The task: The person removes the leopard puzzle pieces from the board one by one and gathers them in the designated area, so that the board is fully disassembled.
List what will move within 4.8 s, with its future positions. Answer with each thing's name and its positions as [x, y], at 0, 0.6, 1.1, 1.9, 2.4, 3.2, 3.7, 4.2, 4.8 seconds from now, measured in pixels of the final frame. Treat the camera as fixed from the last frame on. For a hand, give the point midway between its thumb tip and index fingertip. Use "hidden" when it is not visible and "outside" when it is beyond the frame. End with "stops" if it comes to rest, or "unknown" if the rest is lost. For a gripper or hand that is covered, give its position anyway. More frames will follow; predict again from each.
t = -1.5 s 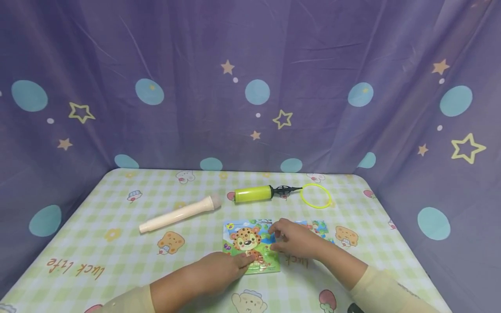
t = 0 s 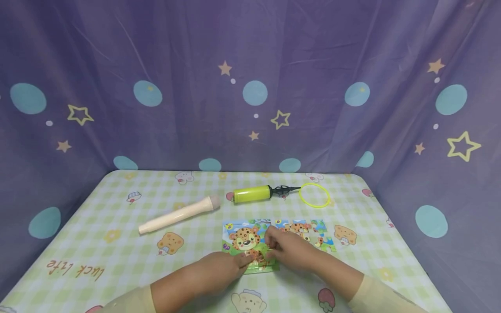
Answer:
green corner puzzle piece: [271, 257] [312, 263] [334, 269] [333, 268] [334, 266] [336, 262] stops
leopard body puzzle piece: [255, 260] [255, 260] [255, 260] [255, 260] [255, 260] [251, 260] [251, 258] [263, 255] [296, 259]
right hand: [261, 251] [303, 251] [324, 260] [320, 253] [262, 248] [248, 262] [248, 261] [256, 253] [294, 252]

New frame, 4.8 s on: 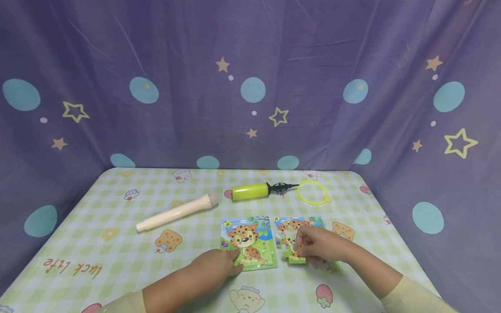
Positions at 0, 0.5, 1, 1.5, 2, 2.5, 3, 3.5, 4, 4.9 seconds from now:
leopard body puzzle piece: [294, 256] [308, 260] [308, 261] [310, 260] hidden hidden hidden hidden hidden hidden
green grass corner puzzle piece: hidden hidden hidden hidden [234, 262] [234, 262] [231, 260] [232, 259] [234, 255] [288, 259]
left hand: [231, 272] [231, 272] [232, 272] [232, 272] [231, 268] [225, 247] [222, 255] [222, 255] unknown
right hand: [292, 249] [302, 255] [301, 253] [287, 240] [238, 251] [231, 259] [229, 258] [228, 255] [231, 244] [281, 248]

